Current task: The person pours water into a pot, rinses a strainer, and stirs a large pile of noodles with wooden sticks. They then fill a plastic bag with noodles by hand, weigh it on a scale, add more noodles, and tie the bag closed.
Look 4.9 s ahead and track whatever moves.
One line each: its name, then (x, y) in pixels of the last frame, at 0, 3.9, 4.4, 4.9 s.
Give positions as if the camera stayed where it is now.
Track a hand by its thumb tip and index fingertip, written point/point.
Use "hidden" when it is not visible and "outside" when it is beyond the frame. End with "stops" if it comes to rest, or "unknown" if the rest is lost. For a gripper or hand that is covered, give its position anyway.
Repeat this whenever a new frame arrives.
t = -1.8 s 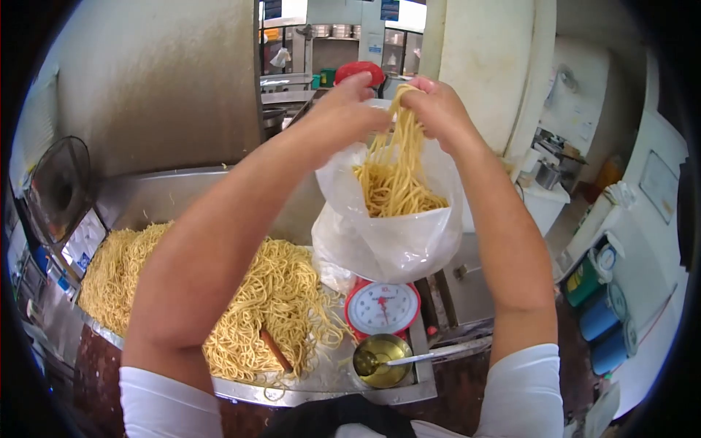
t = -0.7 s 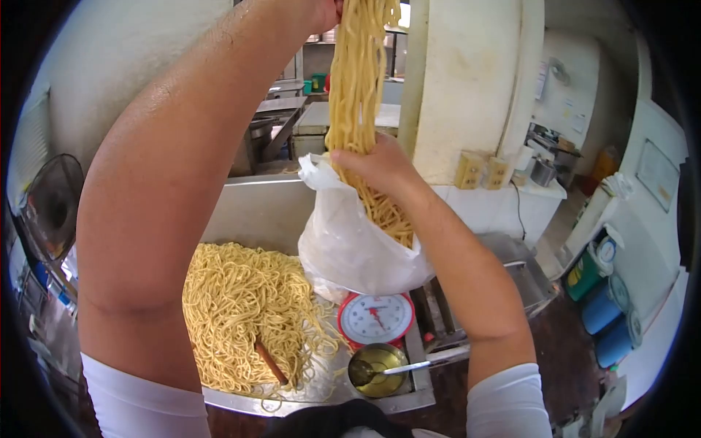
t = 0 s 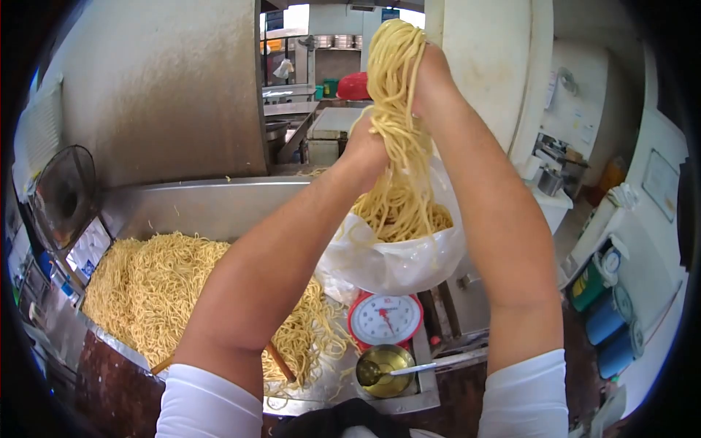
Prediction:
large handful of yellow noodles: (396, 93) hidden (71, 233) hidden

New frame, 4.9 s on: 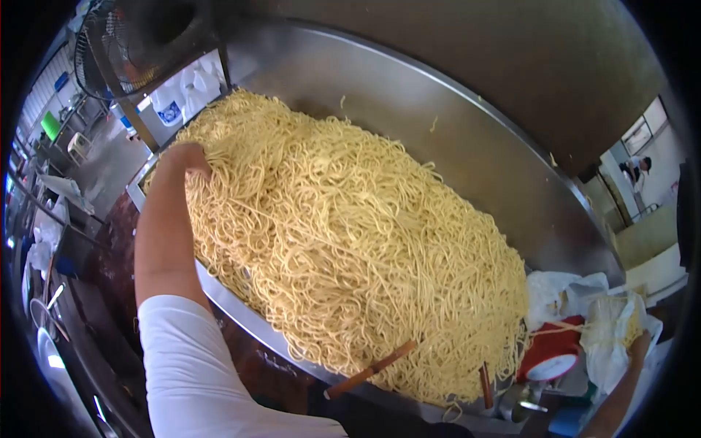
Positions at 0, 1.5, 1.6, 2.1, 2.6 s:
left hand: (207, 173)/(199, 164) (264, 126)/(253, 118) (307, 127)/(295, 113) (637, 322)/(632, 299) unknown
right hand: (641, 330)/(638, 325) (633, 340)/(639, 331) (634, 341)/(640, 330) (642, 337)/(645, 320) (657, 324)/(656, 318)

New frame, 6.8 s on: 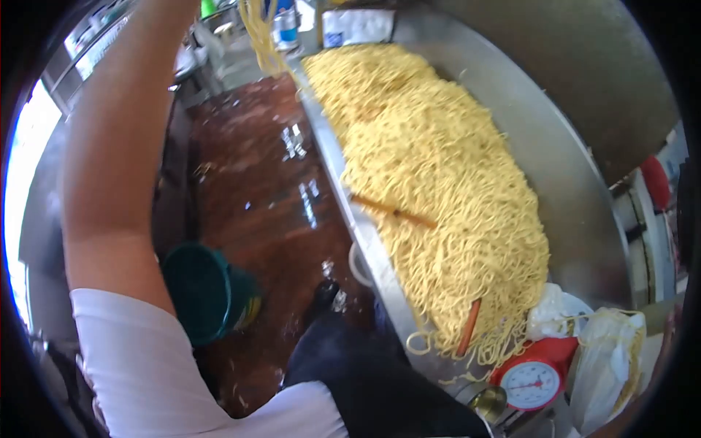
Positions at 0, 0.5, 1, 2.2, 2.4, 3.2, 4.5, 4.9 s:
loose noodle strand: hidden hidden hidden hidden hidden hidden (587, 313) (651, 328)

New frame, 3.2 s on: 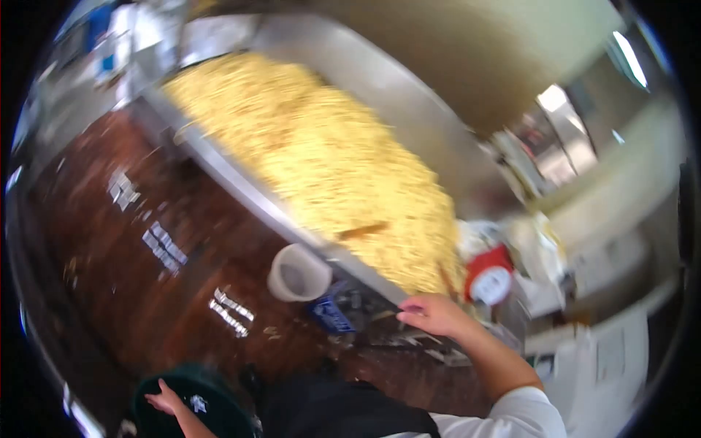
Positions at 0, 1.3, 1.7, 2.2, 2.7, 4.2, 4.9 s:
white plastic bag of noodles: (539, 250) (539, 250) (539, 250) (539, 250) (539, 250) (540, 253) (562, 252)
loose noodle strand: hidden (506, 228) (561, 220) (443, 90) hidden hidden hidden
left hand: (156, 378)/(144, 394) (504, 238)/(500, 231) (564, 210)/(554, 213) (486, 71)/(465, 62) (488, 168)/(474, 168) (547, 215)/(542, 219) (588, 220)/(584, 221)
right hand: (404, 315)/(408, 304) (581, 264)/(581, 260) (562, 238)/(565, 221) (561, 210)/(564, 217) (574, 223)/(574, 224) (551, 235)/(549, 231) (567, 262)/(566, 260)

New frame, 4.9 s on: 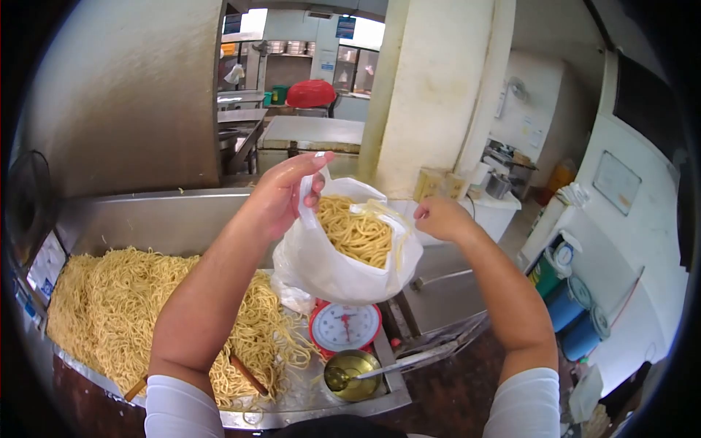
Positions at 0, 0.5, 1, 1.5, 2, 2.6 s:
white plastic bag of noodles: (348, 246) (349, 245) (343, 246) (340, 244) (114, 315) hidden
left hand: (320, 156)/(335, 156) (304, 170)/(320, 167) (299, 167)/(304, 163) (275, 104)/(278, 116) unknown
right hand: (415, 221)/(417, 215) (384, 209)/(394, 212) (378, 221)/(385, 213) (432, 103)/(453, 139) unknown

